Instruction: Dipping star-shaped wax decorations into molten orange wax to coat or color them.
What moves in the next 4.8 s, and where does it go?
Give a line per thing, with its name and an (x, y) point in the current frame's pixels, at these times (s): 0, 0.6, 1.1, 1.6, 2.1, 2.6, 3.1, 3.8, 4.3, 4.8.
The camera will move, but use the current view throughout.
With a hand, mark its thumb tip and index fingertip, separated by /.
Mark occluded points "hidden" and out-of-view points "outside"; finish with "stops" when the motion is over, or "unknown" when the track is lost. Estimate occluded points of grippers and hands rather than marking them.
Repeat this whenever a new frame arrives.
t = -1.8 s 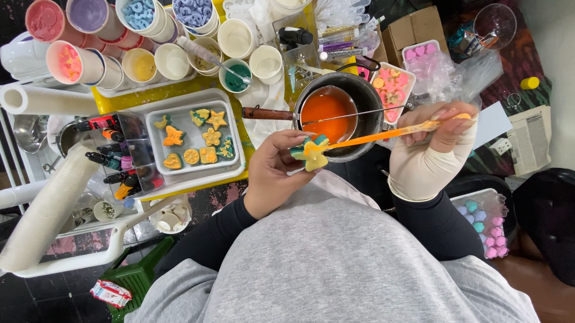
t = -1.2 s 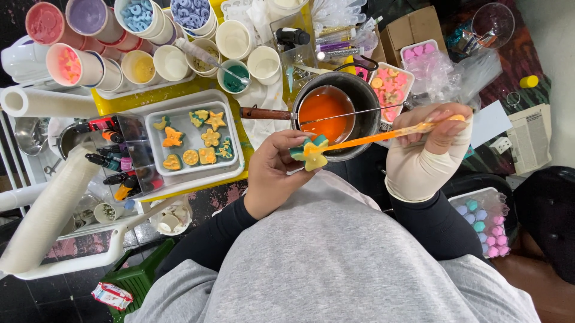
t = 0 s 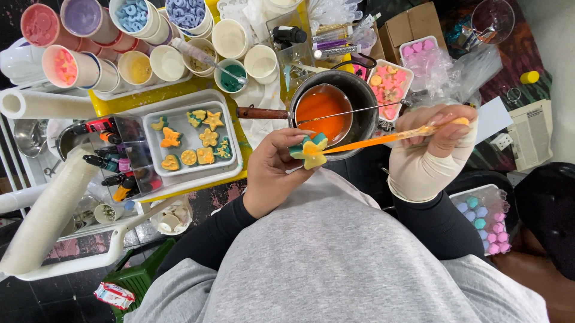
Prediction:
green and yellow wax decoration: (311, 152) (312, 152) (311, 152) (311, 153) (310, 154) (311, 154) (312, 154) (311, 152) (312, 135) (318, 137)
plastic pipette with orange wax: (394, 137) (395, 138) (393, 136) (396, 136) (398, 138) (403, 134) (402, 135) (407, 133) (409, 122) (403, 125)
left hand: (314, 167)/(301, 139) (314, 168)/(303, 140) (313, 168)/(302, 139) (313, 169)/(302, 140) (314, 170)/(301, 141) (314, 170)/(303, 141) (315, 169)/(303, 141) (315, 168)/(302, 139) (314, 150)/(303, 122) (315, 153)/(316, 116)
right hand: (462, 134)/(434, 130) (464, 134)/(434, 131) (461, 134)/(431, 129) (468, 131)/(436, 128) (472, 133)/(441, 130) (475, 133)/(443, 128) (474, 133)/(441, 130) (482, 134)/(448, 130) (483, 122)/(454, 120) (468, 124)/(443, 122)

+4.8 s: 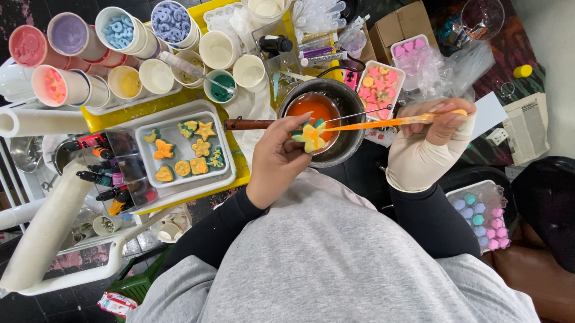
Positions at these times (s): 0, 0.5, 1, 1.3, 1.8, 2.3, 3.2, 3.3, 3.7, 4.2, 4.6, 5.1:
right hand: (460, 119)/(435, 118) (460, 120)/(435, 117) (461, 119)/(436, 116) (465, 117)/(438, 115) (469, 121)/(441, 118) (469, 119)/(443, 116) (467, 127)/(440, 120) (471, 123)/(442, 120) (467, 126)/(438, 122) (470, 123)/(443, 119) (470, 123)/(443, 119) (454, 136)/(431, 128)

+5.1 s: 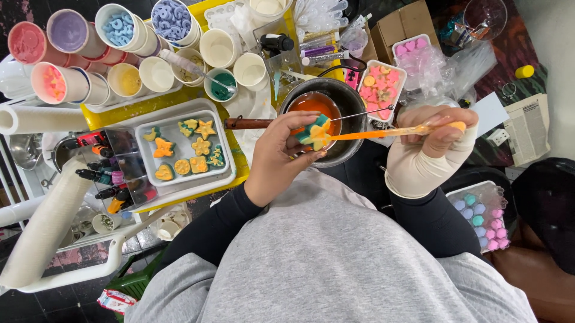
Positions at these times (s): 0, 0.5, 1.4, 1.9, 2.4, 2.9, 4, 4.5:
right hand: (455, 136)/(432, 128) (456, 129)/(430, 123) (456, 129)/(431, 122) (451, 132)/(429, 123) (448, 133)/(427, 123) (443, 132)/(424, 122) (449, 133)/(427, 125) (443, 136)/(423, 125)

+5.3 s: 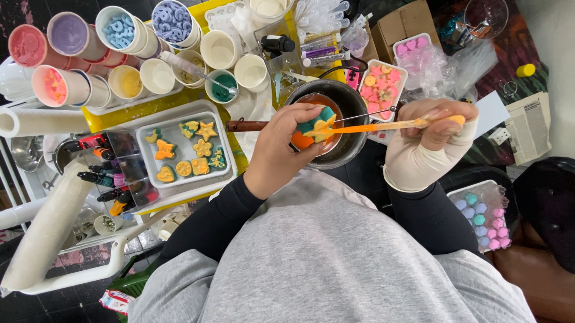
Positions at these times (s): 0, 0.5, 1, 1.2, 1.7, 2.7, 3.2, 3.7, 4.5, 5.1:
plastic pipette with orange wax: (395, 126) (400, 124) (398, 127) (398, 127) (403, 122) (407, 123) (397, 125) stops
left hand: (322, 147)/(318, 109) (321, 147)/(318, 106) (321, 147)/(319, 105) (319, 148)/(320, 104) (319, 147)/(319, 106) (319, 155)/(312, 122) (319, 157)/(316, 124) stops
right hand: (452, 129)/(432, 120) (459, 128)/(438, 120) (457, 133)/(435, 122) (455, 133)/(434, 122) (467, 127)/(443, 118) (480, 124)/(451, 118) (455, 129)/(435, 119) (452, 132)/(431, 122) (451, 132)/(433, 122) (456, 130)/(437, 119)

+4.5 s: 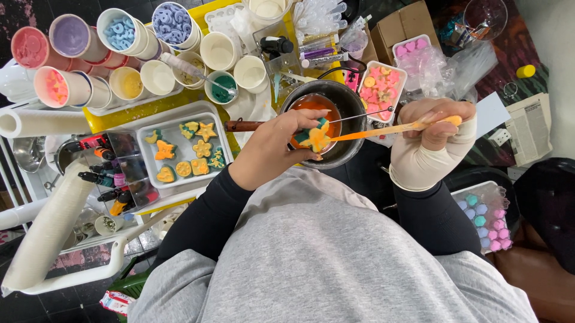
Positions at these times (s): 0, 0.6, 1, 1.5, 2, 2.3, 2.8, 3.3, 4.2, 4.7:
right hand: (449, 133)/(431, 123) (454, 131)/(435, 120) (460, 130)/(439, 121) (461, 127)/(439, 117) (461, 133)/(438, 123) (460, 132)/(440, 120) (458, 134)/(437, 122) (461, 132)/(440, 120) (463, 134)/(442, 122) (451, 139)/(431, 126)

